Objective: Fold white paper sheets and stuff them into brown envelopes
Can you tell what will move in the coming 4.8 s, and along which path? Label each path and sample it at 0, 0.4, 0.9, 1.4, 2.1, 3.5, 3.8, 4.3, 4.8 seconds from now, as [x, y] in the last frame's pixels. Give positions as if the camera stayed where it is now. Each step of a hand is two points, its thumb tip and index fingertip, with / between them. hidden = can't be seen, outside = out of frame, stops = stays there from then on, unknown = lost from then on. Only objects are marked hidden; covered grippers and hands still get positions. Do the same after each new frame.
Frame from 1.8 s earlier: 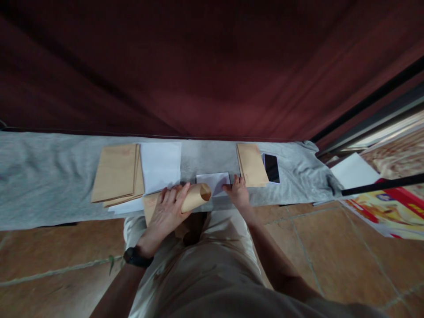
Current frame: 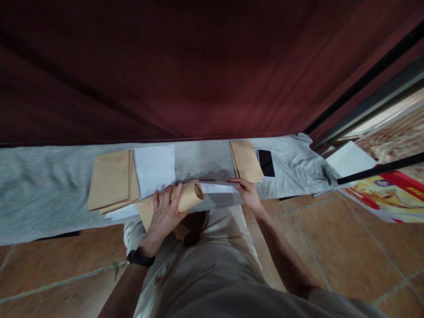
folded white paper sheet: [218, 186] [218, 187] [216, 183] [219, 193] [213, 191] [208, 190] [208, 190] hidden hidden
brown envelope: [171, 202] [171, 202] [170, 201] [170, 203] [172, 201] [178, 199] stops
left hand: [186, 207]/[180, 185] [185, 207]/[182, 186] [185, 207]/[181, 185] [186, 208]/[184, 187] [187, 206]/[186, 184] [192, 207]/[191, 185] [192, 207]/[192, 185] stops
right hand: [233, 186]/[229, 183] [233, 186]/[228, 185] [230, 184]/[228, 184] [231, 192]/[232, 195] [226, 187]/[225, 189] [211, 194]/[208, 195] [211, 194]/[208, 193] [211, 194]/[211, 194] [211, 194]/[209, 191]

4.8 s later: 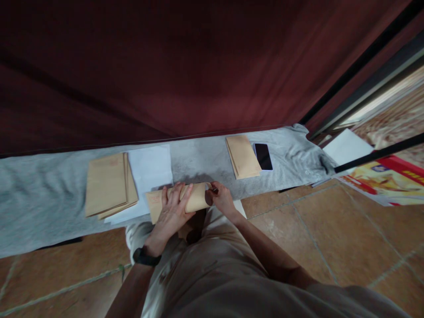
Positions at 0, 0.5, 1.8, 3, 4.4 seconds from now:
brown envelope: [178, 201] [179, 201] [191, 170] [194, 175] [193, 177]
left hand: [191, 208]/[191, 185] [190, 208]/[193, 186] [203, 195]/[203, 194] [200, 195]/[194, 190] [200, 166]/[199, 155]
right hand: [209, 192]/[207, 188] [209, 192]/[208, 193] [211, 188]/[212, 186] [220, 186]/[218, 180] [207, 194]/[202, 185]

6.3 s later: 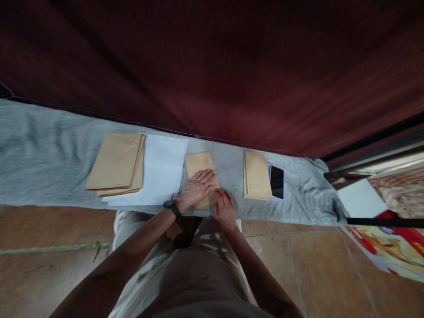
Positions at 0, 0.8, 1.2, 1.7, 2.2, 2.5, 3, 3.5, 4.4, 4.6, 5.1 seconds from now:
brown envelope: [202, 178] [203, 177] [203, 177] [203, 178] [204, 177] [204, 177] [203, 178] [204, 178] [204, 179] [205, 177] [217, 170]
left hand: [212, 186]/[216, 176] [208, 209]/[212, 201] [204, 207]/[209, 202] [202, 208]/[210, 201] [198, 219]/[205, 202] [201, 218]/[207, 201] [199, 218]/[203, 201] [203, 219]/[210, 203] [200, 202]/[200, 189] [202, 200]/[198, 185] [208, 186]/[209, 173]
right hand: [218, 204]/[214, 192] [213, 207]/[212, 198] [218, 203]/[214, 202] [219, 198]/[215, 198] [195, 223]/[195, 205] [207, 219]/[206, 202] [214, 214]/[216, 198] [207, 217]/[206, 202] [206, 215]/[205, 202] [207, 213]/[206, 199] [226, 191]/[223, 193]

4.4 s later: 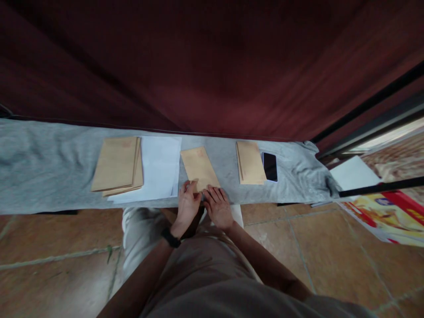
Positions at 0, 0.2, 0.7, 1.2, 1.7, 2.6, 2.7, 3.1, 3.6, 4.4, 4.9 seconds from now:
brown envelope: [199, 170] [200, 169] [209, 160] [205, 173] [202, 171] [203, 171] [203, 171] [202, 170] [202, 170] [213, 151] [208, 163]
left hand: [198, 193]/[197, 181] [200, 190]/[195, 177] [202, 174]/[202, 163] [200, 159]/[198, 151] [215, 176]/[218, 168] [201, 164]/[197, 153] [203, 165]/[200, 155] [216, 184]/[219, 174] [214, 198]/[218, 185] [217, 179]/[216, 168] [214, 178]/[212, 174]
right hand: [205, 203]/[203, 191] [206, 201]/[204, 189] [220, 178]/[219, 181] [215, 184]/[216, 184] [217, 183]/[217, 185] [217, 183]/[217, 185] [217, 183]/[217, 185] [219, 181]/[218, 186] [217, 182]/[218, 186] [226, 174]/[221, 178] [215, 187]/[210, 180]

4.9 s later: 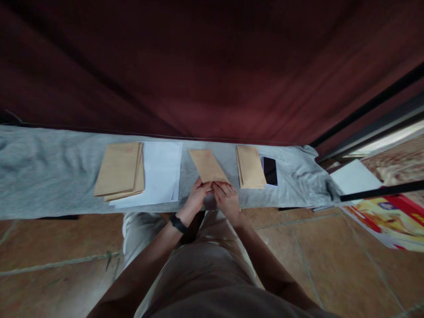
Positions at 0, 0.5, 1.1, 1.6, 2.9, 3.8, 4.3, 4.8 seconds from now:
left hand: [214, 183]/[213, 178] [208, 186]/[200, 174] [206, 173]/[206, 161] [213, 176]/[216, 166] [208, 212]/[207, 192] [203, 209]/[203, 191] [203, 209]/[203, 191] [206, 208]/[207, 193]
right hand: [215, 191]/[210, 184] [214, 196]/[208, 190] [216, 198]/[207, 191] [215, 199]/[207, 191] [217, 199]/[215, 188] [209, 204]/[206, 193] [219, 199]/[218, 187] [213, 202]/[211, 190]

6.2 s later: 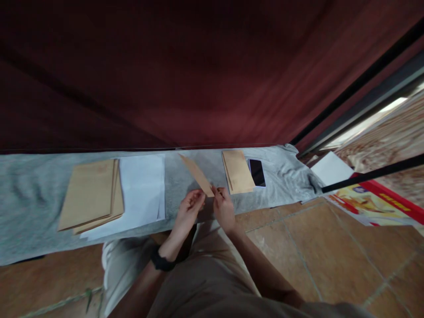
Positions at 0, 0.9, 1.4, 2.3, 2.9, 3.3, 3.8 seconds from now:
brown envelope: [197, 175] [208, 178] [207, 184] [202, 189] [223, 169] [237, 170] [237, 171]
left hand: [205, 197]/[204, 194] [216, 203]/[210, 200] [210, 207]/[205, 202] [205, 213]/[200, 206] [223, 194]/[219, 188] [236, 187]/[233, 184] [231, 187]/[230, 180]
right hand: [216, 197]/[210, 188] [217, 199]/[219, 203] [222, 198]/[226, 198] [232, 192]/[235, 182] [230, 196]/[228, 192] [251, 195]/[249, 187] [252, 190]/[251, 184]

